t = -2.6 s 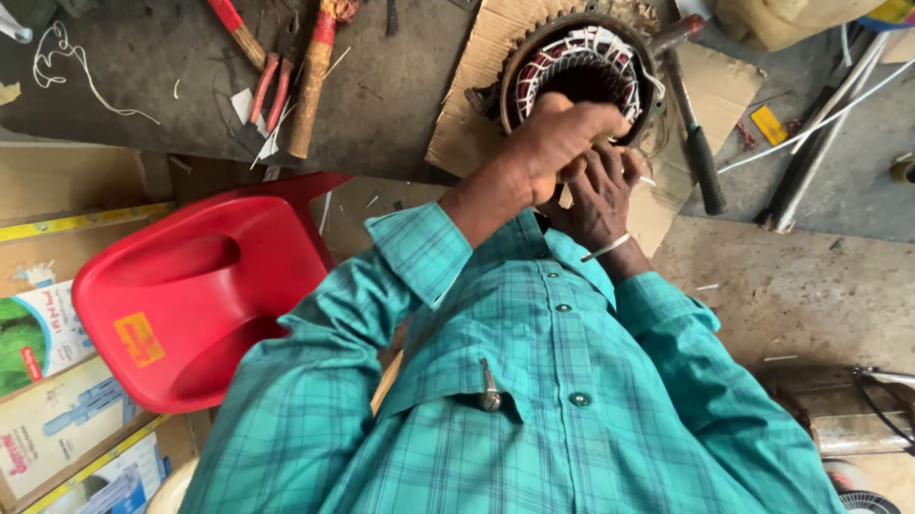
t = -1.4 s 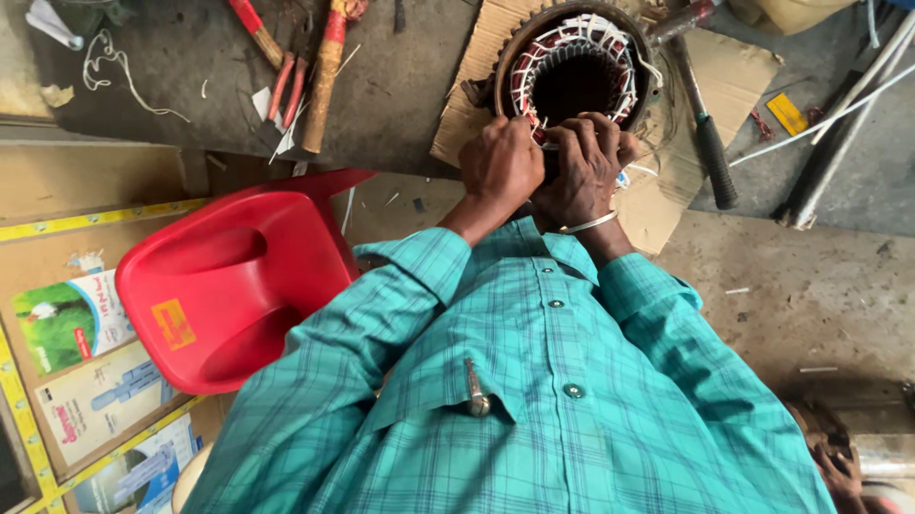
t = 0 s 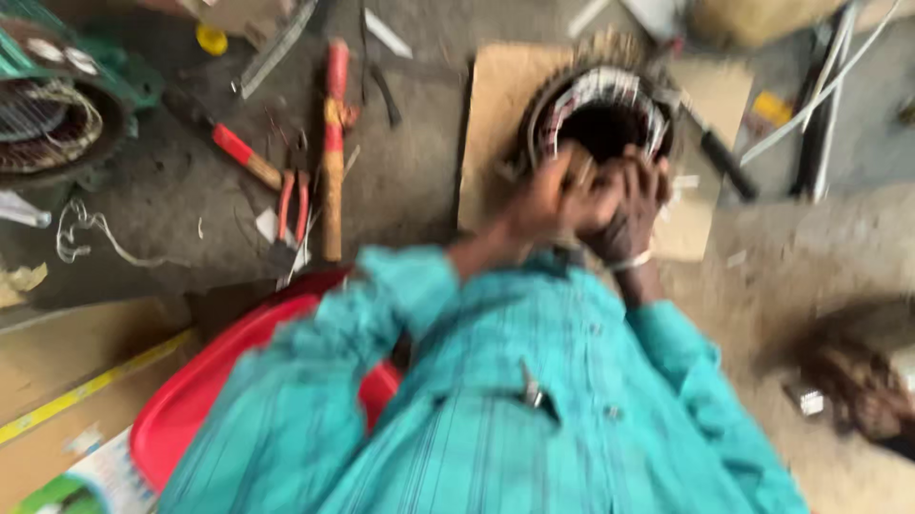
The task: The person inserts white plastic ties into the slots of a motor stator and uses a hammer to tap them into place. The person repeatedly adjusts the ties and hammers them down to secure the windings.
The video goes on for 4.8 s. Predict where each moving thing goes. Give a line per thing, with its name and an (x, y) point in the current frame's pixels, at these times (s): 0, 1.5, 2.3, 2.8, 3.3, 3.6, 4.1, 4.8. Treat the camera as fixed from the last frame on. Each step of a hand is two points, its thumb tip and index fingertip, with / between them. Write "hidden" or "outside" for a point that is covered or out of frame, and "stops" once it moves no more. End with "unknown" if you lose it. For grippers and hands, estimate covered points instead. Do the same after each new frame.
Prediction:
red-faced mallet with black grip: (701, 131) (701, 131) (701, 131) (701, 131) (671, 49) (680, 45) (752, 68) (711, 170)
dark motor stator with white-laced windings: (598, 126) (591, 111) (607, 108) (617, 123) (585, 123) stops
white tie strand: hidden (553, 164) (556, 169) (602, 192) (575, 183) (563, 190) (536, 167) (522, 175)
left hand: (602, 196)/(595, 172) (544, 142)/(540, 158) (554, 195)/(533, 202) (616, 260)/(600, 224) (579, 243)/(565, 223) (564, 243)/(551, 223) (540, 218)/(539, 206) (523, 208)/(525, 189)
right hand: (571, 186)/(594, 162) (564, 196)/(575, 161) (560, 197)/(580, 155) (595, 196)/(606, 167) (687, 68)/(704, 37) (701, 48)/(721, 43) (707, 151)/(728, 143) (689, 207)/(699, 190)

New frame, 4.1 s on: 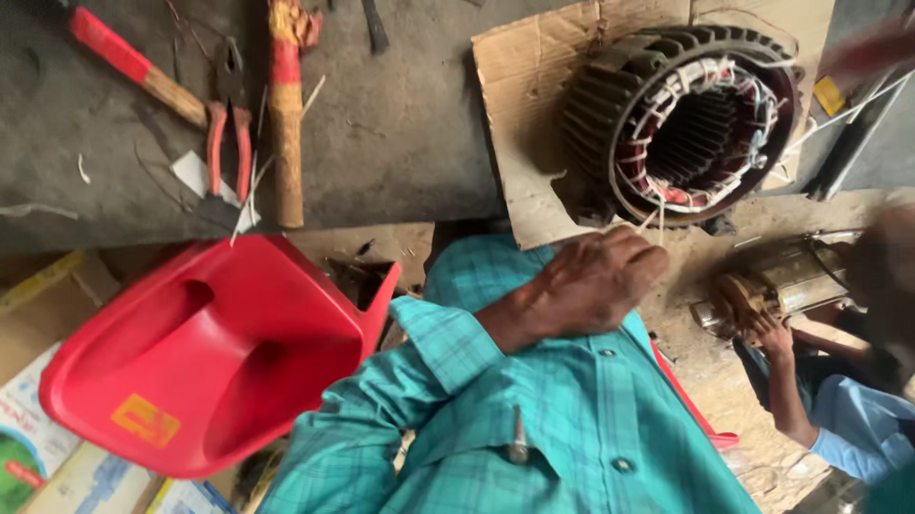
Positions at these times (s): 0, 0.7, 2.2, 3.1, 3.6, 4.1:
red-faced mallet with black grip: (879, 100) (774, 206) (697, 271) (776, 271) (764, 296) (832, 230)
white tie strand: (653, 218) (634, 227) (659, 231) stops
left hand: (644, 290)/(648, 277) (631, 279)/(642, 259) (643, 287)/(647, 261) (635, 279)/(639, 255) (634, 278)/(638, 254) (625, 280)/(634, 260)
right hand: (797, 199)/(817, 192) (771, 279)/(782, 255) (685, 287)/(685, 295) (729, 287)/(725, 300) (716, 291)/(692, 297) (805, 286)/(783, 295)

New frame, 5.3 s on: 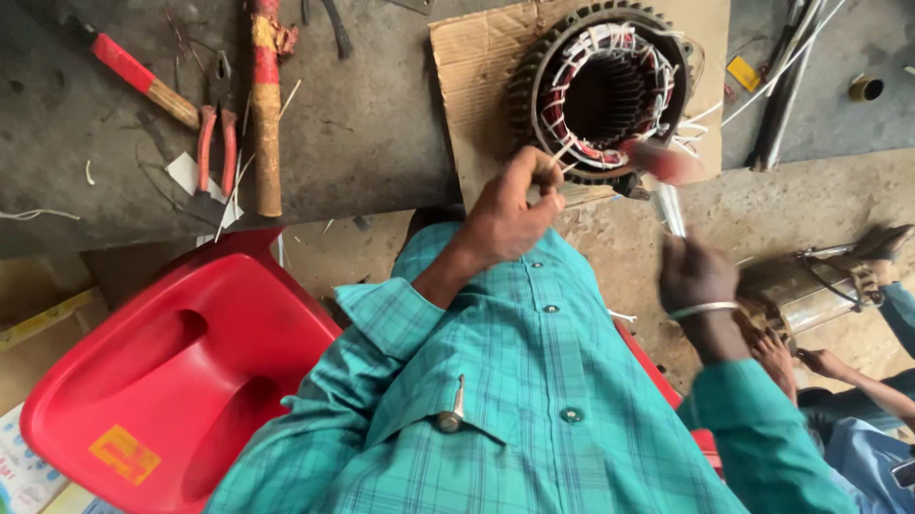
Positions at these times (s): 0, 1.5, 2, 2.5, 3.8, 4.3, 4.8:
red-faced mallet with black grip: (672, 217) (775, 109) stops
dark motor stator with white-laced windings: (600, 94) (644, 121) (637, 106) (635, 100) (641, 109) (637, 123) (638, 107)
white tie strand: (563, 157) (613, 172) (618, 176) (607, 159) (643, 180) (626, 156) (617, 165)
left hand: (561, 196)/(556, 180) (714, 96)/(677, 98) (613, 176)/(603, 174) (600, 159)/(589, 163) (647, 248)/(624, 228) (727, 134)/(694, 134) (610, 170)/(622, 114)
right hand: (673, 232)/(682, 237) (604, 219)/(646, 173) (612, 208)/(639, 176) (613, 213)/(639, 172) (610, 176)/(625, 161) (579, 203)/(621, 168) (581, 198)/(620, 159)

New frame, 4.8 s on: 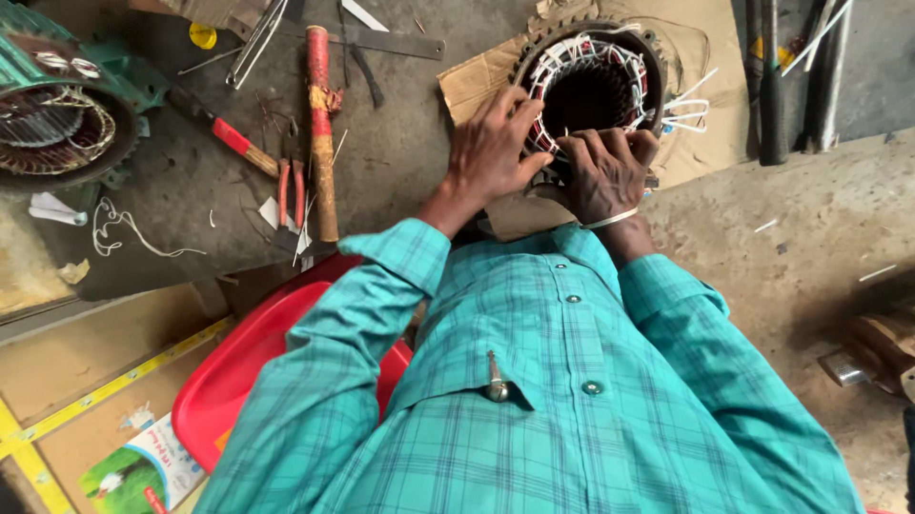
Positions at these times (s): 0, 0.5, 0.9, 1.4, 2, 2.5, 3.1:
red-faced mallet with black grip: (769, 64) (769, 64) (769, 64) (769, 64) (769, 64) (727, 23) (771, 70)
dark motor stator with white-laced windings: (589, 97) (592, 94) (586, 90) (590, 90) (602, 104) (571, 99) (571, 99)
white tie strand: (552, 146) (555, 141) (550, 138) (547, 131) (542, 145) (549, 171) (539, 165)
left hand: (549, 152)/(539, 102) (530, 139)/(536, 122) (540, 128)/(531, 133) (544, 129)/(535, 123) (543, 166)/(531, 168) (554, 223)/(539, 200) (543, 222)/(544, 209)
right hand: (537, 183)/(560, 142) (536, 188)/(564, 142) (543, 178)/(564, 140) (540, 188)/(573, 142) (698, 126)/(695, 124) (732, 2)/outside (752, 59)/(744, 108)

